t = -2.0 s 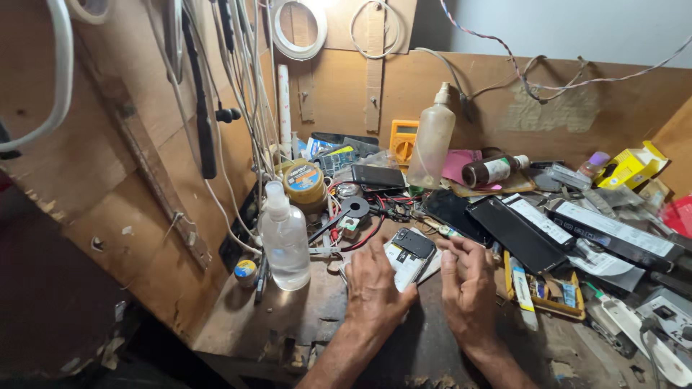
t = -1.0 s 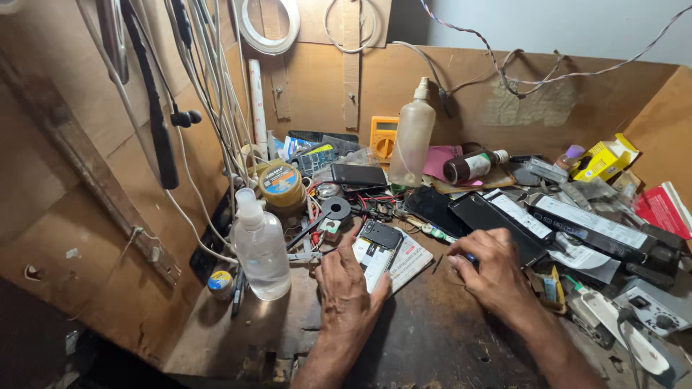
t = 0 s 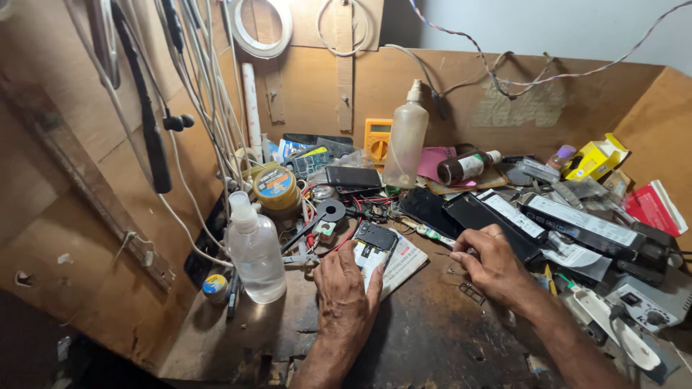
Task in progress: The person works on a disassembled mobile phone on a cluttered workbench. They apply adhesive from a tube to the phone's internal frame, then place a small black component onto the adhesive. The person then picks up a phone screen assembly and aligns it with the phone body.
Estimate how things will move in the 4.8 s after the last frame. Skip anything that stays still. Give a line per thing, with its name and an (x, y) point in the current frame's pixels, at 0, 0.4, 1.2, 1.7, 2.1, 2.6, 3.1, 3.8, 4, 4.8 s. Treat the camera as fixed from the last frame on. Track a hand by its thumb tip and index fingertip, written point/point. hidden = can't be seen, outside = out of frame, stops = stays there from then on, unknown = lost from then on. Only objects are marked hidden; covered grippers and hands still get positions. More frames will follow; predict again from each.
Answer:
black phone back cover: (490, 225) (490, 225) (502, 228) (488, 224) (452, 258) (444, 267) (441, 264) (433, 259) stops
thin black button strip: (446, 255) (491, 248) (529, 260) (538, 246) (507, 239) (456, 244) hidden hidden hidden hidden
left hand: (378, 270)/(352, 239) (400, 263)/(382, 235) (467, 216)/(437, 214) (456, 212)/(430, 203) (422, 251)/(404, 237) (421, 263)/(397, 238) stops
right hand: (453, 255)/(459, 251) (497, 251)/(500, 248) (541, 254)/(536, 249) (558, 256)/(546, 248) (525, 244)/(512, 242) (467, 247)/(468, 243) (428, 237)/(428, 223) (437, 247)/(443, 244) (441, 247)/(447, 245) (440, 241)/(440, 233)

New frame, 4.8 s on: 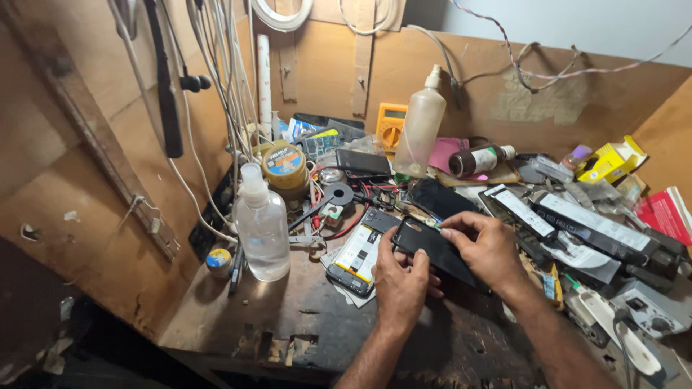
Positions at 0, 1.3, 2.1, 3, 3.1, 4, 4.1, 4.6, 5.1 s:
right hand: (445, 232)/(445, 224) (427, 231)/(432, 227) stops

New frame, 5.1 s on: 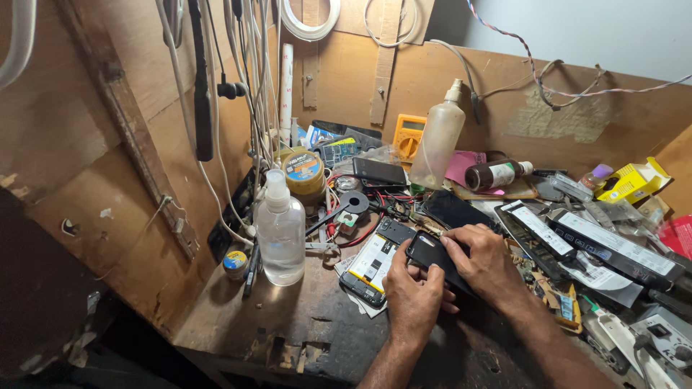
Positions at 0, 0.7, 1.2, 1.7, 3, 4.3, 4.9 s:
black phone back cover: (448, 266) (448, 267) (459, 271) (456, 270) (449, 267) (460, 277) (459, 277)
left hand: (437, 267)/(412, 238) (436, 269)/(411, 240) (436, 267)/(414, 238) (434, 268)/(409, 241) (438, 267)/(415, 238) (443, 247)/(421, 242) (442, 246)/(420, 246)
right hand: (446, 242)/(446, 237) (444, 243)/(445, 241) (472, 236)/(470, 230) (461, 253)/(459, 246) (448, 247)/(451, 243) (455, 246)/(456, 245) (456, 246)/(457, 242)

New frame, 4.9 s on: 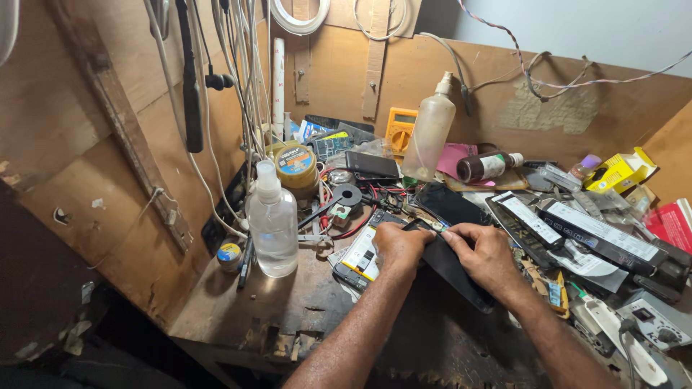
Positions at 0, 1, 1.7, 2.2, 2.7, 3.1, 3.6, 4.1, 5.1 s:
right hand: (447, 235)/(448, 232) (451, 238)/(451, 233) (450, 245)/(452, 242) (451, 244)/(454, 242) (454, 244)/(456, 242) (454, 247)/(457, 244) (452, 247)/(460, 249) (453, 249)/(457, 247) (462, 247)/(465, 238)

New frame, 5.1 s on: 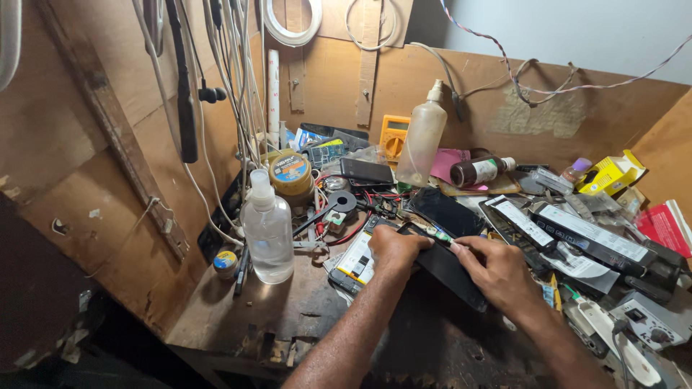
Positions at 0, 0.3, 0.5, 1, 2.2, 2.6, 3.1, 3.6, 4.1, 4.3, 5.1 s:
opened phone with exposed battery: (359, 259) (359, 259) (359, 259) (359, 259) (359, 259) (359, 259) (380, 250) (377, 251) (379, 257) (377, 261) (386, 259)
black phone back cover: (446, 267) (446, 258) (447, 258) (478, 222) (482, 229) (486, 233) (472, 217) stops
blue precision screwdriver: hidden hidden hidden (466, 255) (466, 255) (466, 255) (466, 255) (466, 255) (465, 253) (468, 252) (481, 240)
folded printed paper: (343, 295) (343, 295) (343, 295) (343, 295) (343, 295) (343, 295) (343, 295) (343, 295) (343, 295) (343, 295) (416, 264)
left hand: (431, 243)/(412, 239) (430, 240)/(412, 234) (433, 234)/(419, 232) (377, 217)/(359, 216) (472, 245)/(469, 241) (475, 218)/(478, 207) (397, 254)/(377, 226) (399, 282)/(360, 242) (403, 292)/(358, 236) (390, 314)/(354, 259) (397, 285)/(362, 233)
right hand: (455, 251)/(458, 241) (446, 287)/(464, 241) (446, 288)/(466, 240) (475, 249)/(517, 203) (477, 254)/(518, 206) (473, 258)/(513, 211) (468, 239)/(505, 197) (481, 252)/(487, 247) (473, 261)/(482, 258) (475, 265)/(479, 263) (497, 241)/(504, 235)

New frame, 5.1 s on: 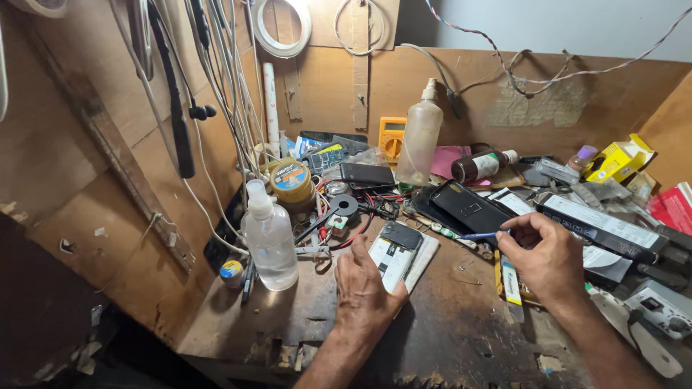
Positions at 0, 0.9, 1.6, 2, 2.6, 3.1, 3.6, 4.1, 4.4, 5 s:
opened phone with exposed battery: (389, 259) (397, 270) (414, 273) (415, 273) (404, 270) (394, 254) (394, 250) stops
blue precision screwdriver: (483, 236) (452, 264) (476, 245) (510, 273) (500, 274) (486, 260) (464, 233) (457, 210) (459, 216) (447, 228)
folded printed paper: (419, 263) (421, 278) (434, 273) (436, 277) (426, 287) (424, 261) stops
left hand: (401, 285)/(362, 235) (359, 262)/(355, 266) (383, 280)/(414, 237) (385, 289)/(428, 252) (414, 307)/(391, 251) (412, 276)/(374, 243) (406, 267)/(382, 230) (404, 267)/(384, 227) (404, 269)/(381, 225) (404, 268)/(378, 225)
right hand: (500, 235)/(506, 229) (431, 261)/(444, 266) (455, 244)/(458, 240) (486, 266)/(491, 261) (481, 272)/(506, 253) (497, 220)/(496, 214) (462, 219)/(472, 208) (450, 207)/(472, 181) (458, 211)/(477, 188) (446, 228)/(461, 203)

